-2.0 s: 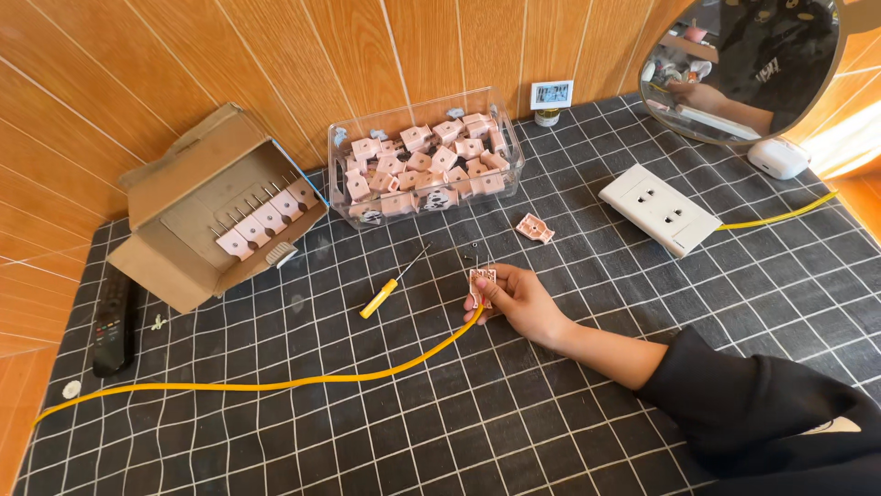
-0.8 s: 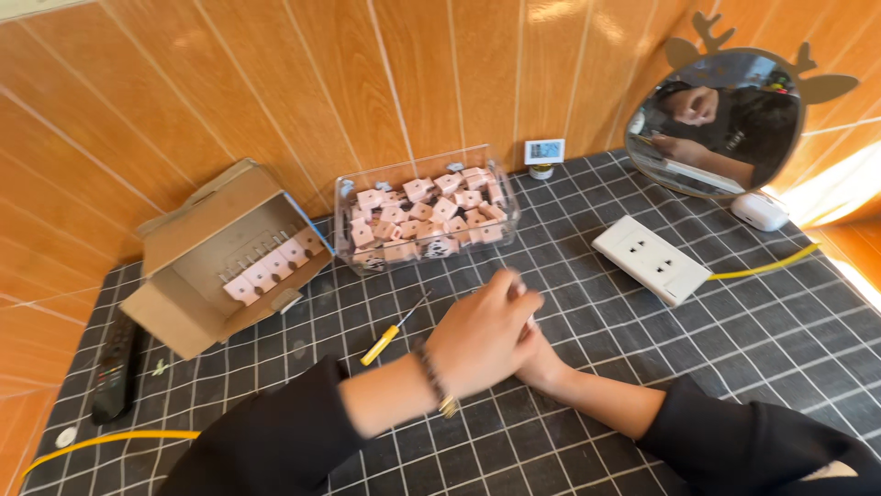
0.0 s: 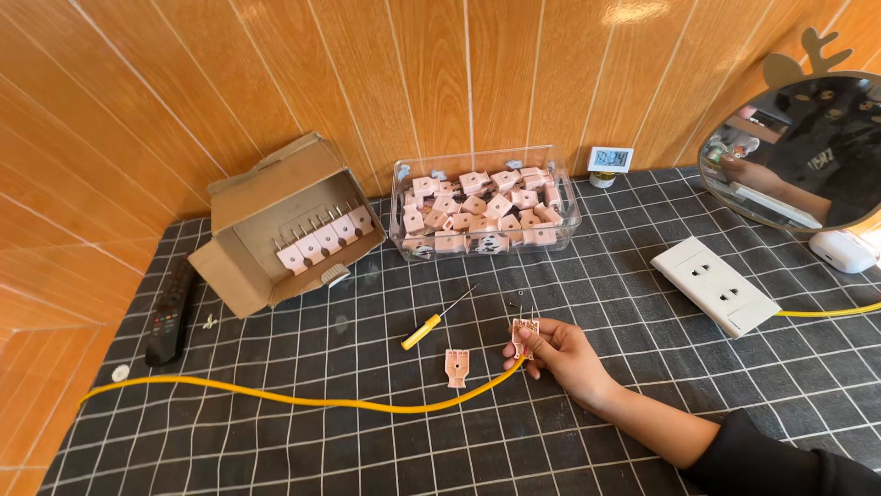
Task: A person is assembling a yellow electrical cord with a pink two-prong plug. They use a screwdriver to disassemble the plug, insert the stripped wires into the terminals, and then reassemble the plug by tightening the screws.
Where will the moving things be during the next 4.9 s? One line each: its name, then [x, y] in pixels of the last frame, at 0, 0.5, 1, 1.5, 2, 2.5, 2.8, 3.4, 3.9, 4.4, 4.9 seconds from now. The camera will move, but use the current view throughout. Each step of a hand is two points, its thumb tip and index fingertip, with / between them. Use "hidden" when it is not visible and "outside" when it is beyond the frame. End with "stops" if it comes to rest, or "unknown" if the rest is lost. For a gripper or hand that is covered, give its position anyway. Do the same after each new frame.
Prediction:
pink two-prong plug body: [524, 335] [527, 330] [526, 332] [533, 326] [527, 330] [527, 331] [527, 330] [527, 343] [525, 337] [521, 342] [513, 357]
pink plug cover half: [457, 366] [457, 366] [457, 366] [457, 366] [459, 365] [486, 339] [476, 335] [518, 341] [517, 336] [521, 340] [513, 360]
yellow electrical cord: [310, 402] [311, 401] [311, 398] [287, 390] [298, 396] [301, 397] [299, 395] [296, 395] [295, 398] [297, 401] [284, 394]
left hand: outside/[449, 462] [372, 291]/[372, 279] [437, 485]/[431, 464] [467, 357]/[470, 354] [457, 390]/[459, 367] [481, 326]/[489, 308] [482, 347]/[481, 307] [517, 363]/[523, 337] [512, 354]/[525, 332] [514, 354]/[520, 320] [510, 313]/[509, 311]
right hand: [520, 327]/[504, 330] [521, 324]/[506, 327] [521, 325]/[507, 326] [529, 321]/[515, 324] [518, 327]/[506, 320] [518, 326]/[505, 318] [518, 326]/[507, 317] [517, 339]/[505, 323] [526, 350]/[505, 326] [511, 346]/[499, 334] [503, 372]/[490, 352]

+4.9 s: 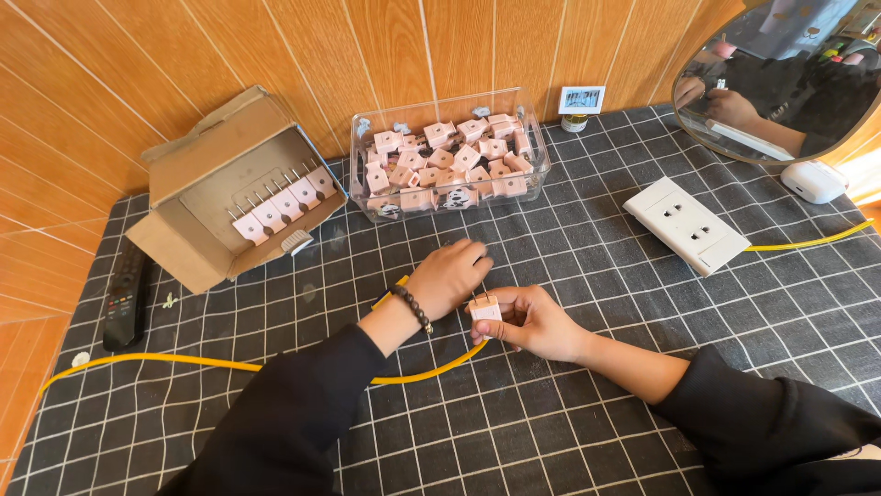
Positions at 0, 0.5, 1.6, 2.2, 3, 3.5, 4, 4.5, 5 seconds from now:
pink two-prong plug body: [485, 311] [495, 288] [487, 293] [493, 278] [485, 284] stops
pink plug cover half: [485, 314] [494, 289] [483, 294] [491, 280] [481, 285] stops
yellow electrical cord: [248, 366] [262, 369] [266, 367] [265, 365] [249, 368] [250, 369] [257, 368] stops
left hand: [483, 268]/[482, 266] [444, 285]/[443, 288] [482, 303]/[487, 297] [445, 291]/[450, 285] [467, 286]/[471, 277] [473, 290]/[468, 268] [478, 297]/[473, 261] stops
right hand: [475, 326]/[462, 308] [481, 294]/[473, 278] [479, 315]/[476, 262] [490, 292]/[479, 263] [484, 295]/[475, 275] [480, 297]/[475, 267] [481, 295]/[477, 273] [479, 303]/[477, 278] [476, 304]/[474, 274]

